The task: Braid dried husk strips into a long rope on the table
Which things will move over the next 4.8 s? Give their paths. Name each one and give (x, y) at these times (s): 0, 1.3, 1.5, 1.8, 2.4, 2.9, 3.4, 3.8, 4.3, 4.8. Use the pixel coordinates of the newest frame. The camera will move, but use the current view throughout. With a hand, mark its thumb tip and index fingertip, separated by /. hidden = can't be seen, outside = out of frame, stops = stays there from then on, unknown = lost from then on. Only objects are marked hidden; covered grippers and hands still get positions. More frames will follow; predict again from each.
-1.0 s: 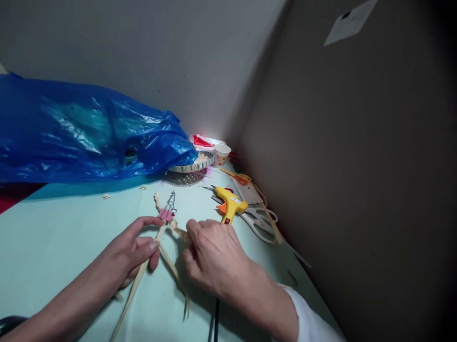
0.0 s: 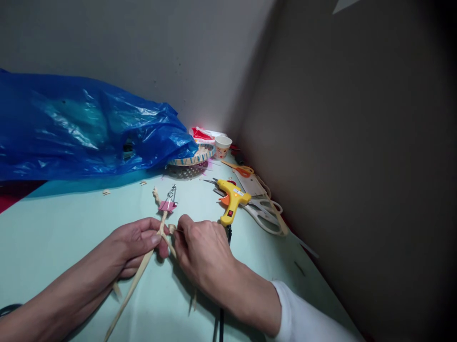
dried husk strip: (174, 230) (173, 244) (170, 245) (176, 261) (190, 299) (191, 300) (188, 304) (185, 304) (192, 308) (190, 301)
left hand: (173, 230)/(165, 238) (171, 232)/(165, 243) (174, 234)/(165, 244) (174, 234)/(162, 242) (173, 234)/(161, 241) (173, 234)/(161, 241) (175, 236)/(163, 246) (174, 236)/(163, 241) (173, 238)/(161, 248) (171, 237)/(159, 244)
right hand: (177, 235)/(179, 237) (170, 248)/(165, 257) (170, 250)/(166, 252) (160, 247)/(167, 246) (165, 237)/(170, 242) (172, 238)/(171, 249) (175, 237)/(173, 250) (166, 239)/(168, 248) (173, 242)/(171, 247) (169, 259)/(158, 254)

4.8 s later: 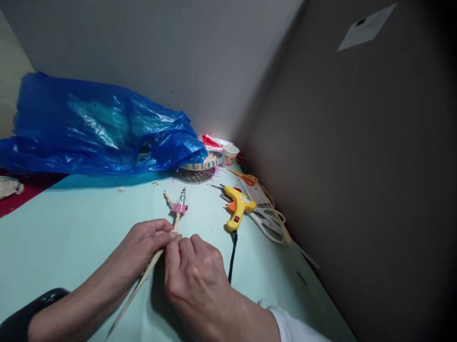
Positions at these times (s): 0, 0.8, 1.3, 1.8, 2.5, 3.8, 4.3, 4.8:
dried husk strip: (200, 298) (197, 287) (187, 289) (177, 292) hidden hidden hidden hidden
left hand: (183, 236)/(171, 243) (183, 233)/(175, 243) (176, 234)/(168, 245) (178, 236)/(170, 245) (178, 234)/(177, 238) (187, 239)/(178, 241) (175, 245)/(179, 243) (183, 239)/(177, 238)
right hand: (181, 256)/(170, 251) (168, 229)/(176, 246) (171, 244)/(164, 260) (171, 230)/(178, 239) (178, 234)/(178, 244) (184, 244)/(181, 232) (171, 258)/(167, 232) (172, 245)/(182, 233)

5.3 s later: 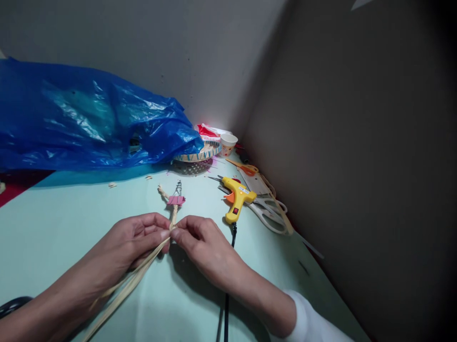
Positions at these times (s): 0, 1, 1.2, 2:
left hand: (177, 234)/(171, 233) (170, 252)/(169, 266) (163, 268)/(182, 251) (185, 231)/(178, 242)

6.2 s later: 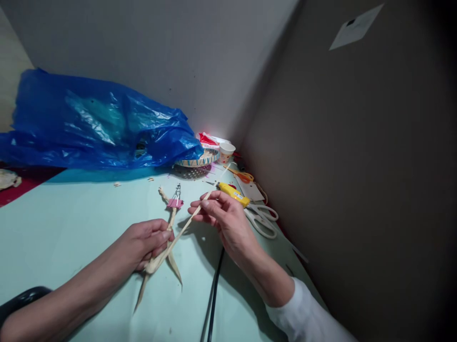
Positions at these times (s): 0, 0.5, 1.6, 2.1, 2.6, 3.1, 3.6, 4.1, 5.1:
dried husk strip: (190, 220) (206, 212) (211, 210) (170, 237) (176, 245) (185, 221) (177, 232) (172, 240) hidden
left hand: (180, 235)/(166, 243) (183, 230)/(160, 243) (181, 232)/(163, 241) (180, 235)/(164, 242) (183, 231)/(168, 243) (178, 226)/(167, 239) (181, 227)/(173, 227) (177, 228)/(169, 232) (179, 235)/(165, 242)
right hand: (200, 198)/(204, 202) (218, 194)/(221, 200) (229, 189)/(233, 191) (182, 239)/(177, 241) (174, 251)/(175, 259) (187, 222)/(184, 233) (183, 237)/(181, 242) (169, 241)/(172, 252) (177, 245)/(171, 252)

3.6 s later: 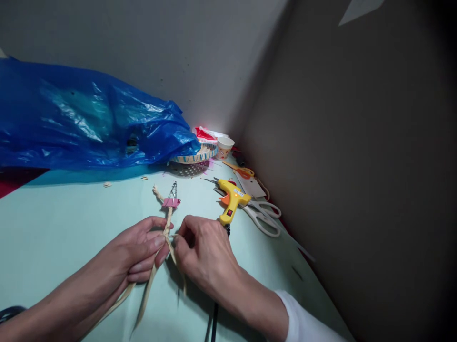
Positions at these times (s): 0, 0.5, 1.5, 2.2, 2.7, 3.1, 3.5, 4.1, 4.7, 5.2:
dried husk strip: (174, 237) (168, 246) hidden hidden hidden hidden hidden hidden hidden hidden
left hand: (177, 234)/(169, 232) (173, 233)/(165, 236) (176, 240)/(161, 248) (176, 242)/(161, 249) (165, 241)/(159, 256) (159, 246)/(161, 252) unknown
right hand: (181, 241)/(179, 247) (165, 247)/(169, 260) (174, 252)/(168, 260) (161, 241)/(168, 252) (168, 246)/(165, 261) (169, 241)/(168, 254) (167, 246)/(169, 258) (168, 245)/(164, 256) (166, 246)/(164, 253) (169, 240)/(170, 245)

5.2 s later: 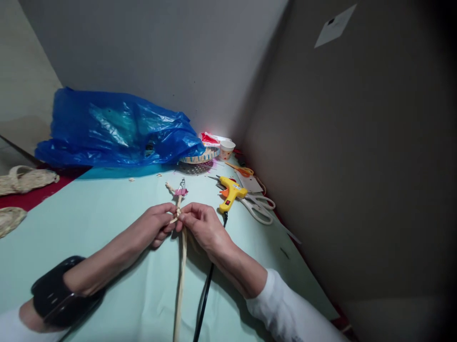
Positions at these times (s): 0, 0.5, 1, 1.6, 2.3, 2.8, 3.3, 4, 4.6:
left hand: (182, 219)/(177, 222) (182, 218)/(175, 231) (180, 220)/(168, 227) (179, 218)/(172, 228) (178, 223)/(175, 224) (178, 219)/(173, 223) (181, 215)/(175, 221) (177, 211)/(170, 226) (167, 224)/(163, 234)
right hand: (178, 216)/(178, 219) (181, 222)/(180, 217) (187, 232)/(179, 222) (183, 227)/(180, 227) (169, 252)/(163, 220) (170, 231)/(178, 203) (151, 232)/(166, 221) (170, 216)/(171, 230) (175, 221)/(172, 231)

